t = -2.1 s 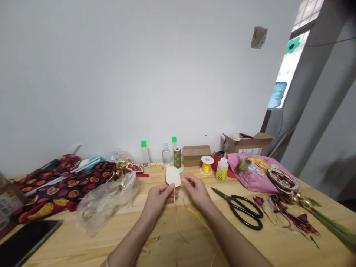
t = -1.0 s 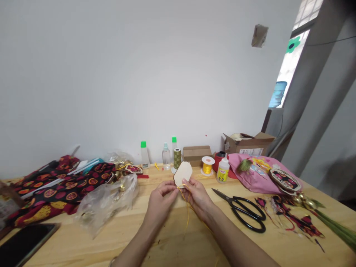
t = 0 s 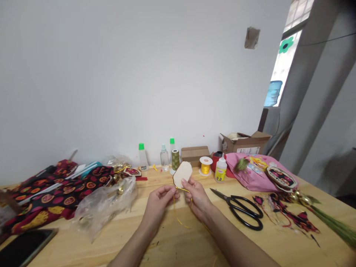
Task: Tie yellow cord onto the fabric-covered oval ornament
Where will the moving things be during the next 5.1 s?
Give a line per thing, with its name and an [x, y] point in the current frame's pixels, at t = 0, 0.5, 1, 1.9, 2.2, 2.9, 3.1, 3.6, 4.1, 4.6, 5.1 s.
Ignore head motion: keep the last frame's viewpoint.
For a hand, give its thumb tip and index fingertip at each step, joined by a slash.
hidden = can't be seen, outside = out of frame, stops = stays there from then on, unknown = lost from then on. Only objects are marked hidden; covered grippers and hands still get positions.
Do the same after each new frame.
cream-backed oval ornament: [182, 174] [185, 173] [187, 172] [165, 171] [156, 169] [157, 177] [159, 176] [163, 177] [169, 186] [171, 186] [173, 186]
yellow cord: [180, 191] [180, 189] [179, 190] [178, 194] [168, 192] [176, 206] [183, 211] [183, 218] [175, 213] [188, 189] [187, 184]
left hand: [176, 189]/[177, 190] [179, 189]/[175, 185] [181, 196]/[181, 189] [169, 185]/[174, 186] [165, 182]/[168, 181] [161, 185]/[163, 182] [163, 185]/[166, 182] [167, 189]/[169, 186] [174, 193]/[176, 191] [179, 194]/[180, 199] [177, 191]/[178, 197]
right hand: [182, 180]/[180, 179] [184, 177]/[183, 178] [188, 175]/[186, 176] [176, 182]/[172, 188] [168, 194]/[169, 208] [176, 214]/[181, 229] [188, 218]/[193, 236] [187, 234]/[197, 252] [186, 226]/[188, 234] [190, 183]/[183, 198] [193, 175]/[192, 182]

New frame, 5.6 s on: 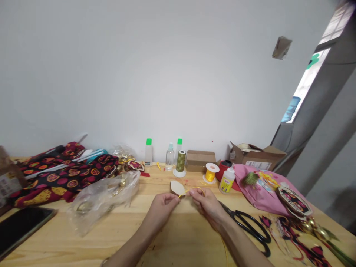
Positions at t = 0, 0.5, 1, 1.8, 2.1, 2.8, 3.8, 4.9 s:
yellow cord: [186, 194] [188, 191] [187, 197] [184, 205] [186, 205] [188, 192] [182, 199] [180, 203]
left hand: [182, 197]/[180, 203] [179, 194]/[178, 199] [181, 193]/[180, 201] [185, 201]/[185, 215] [185, 202]/[187, 213] [180, 194]/[179, 199] [181, 197]/[181, 207] [178, 200]/[179, 198]
right hand: [192, 187]/[187, 195] [195, 187]/[192, 194] [191, 205]/[182, 190] [192, 184]/[184, 204] [183, 198]/[184, 206] [193, 187]/[187, 197] [184, 202]/[182, 210] [185, 191]/[181, 211]

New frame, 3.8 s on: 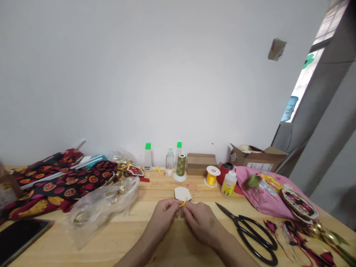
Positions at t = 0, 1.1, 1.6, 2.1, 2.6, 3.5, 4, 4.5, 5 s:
cream-backed oval ornament: [182, 194] [179, 193] [193, 182] [188, 179] [188, 182] [186, 180] [185, 181] stops
yellow cord: [183, 205] [181, 209] [183, 207] [189, 200] [186, 203] [185, 209] [184, 203] [189, 209] [189, 210]
left hand: [182, 203]/[183, 214] [179, 206]/[180, 205] [182, 208]/[181, 206] [186, 198]/[188, 196] [186, 202]/[188, 210] [185, 202]/[191, 206] [187, 202]/[186, 215] [186, 199]/[190, 207] [185, 200]/[185, 210]
right hand: [186, 208]/[183, 217] [186, 196]/[183, 218] [198, 186]/[198, 199] [192, 192]/[195, 207] [192, 191]/[193, 203] [192, 189]/[191, 203] [191, 190]/[195, 207] [193, 189]/[195, 205] [191, 190]/[191, 204]

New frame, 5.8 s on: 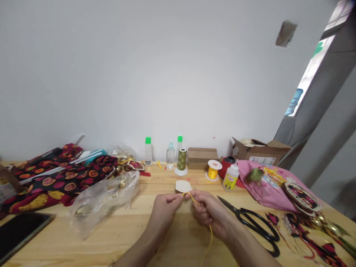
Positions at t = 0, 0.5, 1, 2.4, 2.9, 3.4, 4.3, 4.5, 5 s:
cream-backed oval ornament: [183, 187] [185, 187] [186, 187] [186, 190] [185, 194] [185, 194] [185, 197] [186, 198] [184, 192]
yellow cord: [195, 201] [186, 197] [186, 198] [191, 211] [238, 225] [192, 224] [188, 214] [189, 213] [188, 206]
left hand: [186, 196]/[189, 200] [188, 197]/[187, 207] [187, 195]/[184, 208] [186, 201]/[184, 194] [182, 206]/[183, 197] [179, 210]/[183, 206] [184, 212]/[175, 219] [185, 213]/[174, 218] [185, 203]/[180, 213]

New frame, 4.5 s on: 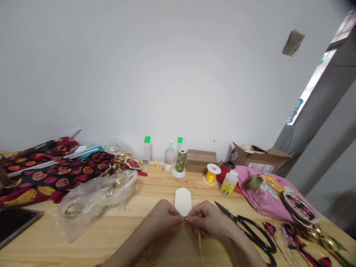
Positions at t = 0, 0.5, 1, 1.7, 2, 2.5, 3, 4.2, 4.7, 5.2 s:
cream-backed oval ornament: [183, 202] [182, 196] [187, 182] [187, 182] [187, 182] [188, 181] [187, 181] [186, 191] [192, 202] [192, 201]
yellow cord: [186, 218] [185, 211] [188, 203] [186, 200] [186, 200] [186, 200] [187, 201] [185, 199] [194, 202] [194, 198]
left hand: [181, 218]/[170, 222] [183, 207]/[177, 218] [184, 197]/[177, 209] [184, 198]/[184, 202] [182, 197]/[184, 202] [185, 202]/[184, 200] [185, 200]/[186, 200] [185, 195]/[184, 207] unknown
right hand: [188, 219]/[190, 228] [186, 203]/[188, 219] [189, 194]/[194, 204] [190, 193]/[193, 203] [190, 192]/[194, 203] [190, 192]/[193, 202] [189, 192]/[191, 203] [187, 195]/[187, 200] [196, 188]/[196, 194] [189, 199]/[189, 199]

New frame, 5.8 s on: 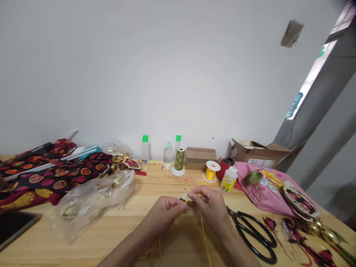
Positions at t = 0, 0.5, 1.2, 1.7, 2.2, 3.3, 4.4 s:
left hand: [188, 204]/[190, 214] [186, 200]/[188, 208] [180, 198]/[183, 200] [180, 200]/[179, 209] [183, 198]/[187, 211] [181, 197]/[188, 197] [180, 199]/[181, 187]
right hand: [190, 193]/[189, 197] [191, 192]/[195, 201] [192, 194]/[188, 198] [190, 194]/[192, 200] [190, 194]/[190, 201] [188, 197]/[184, 194] [190, 196]/[185, 193]

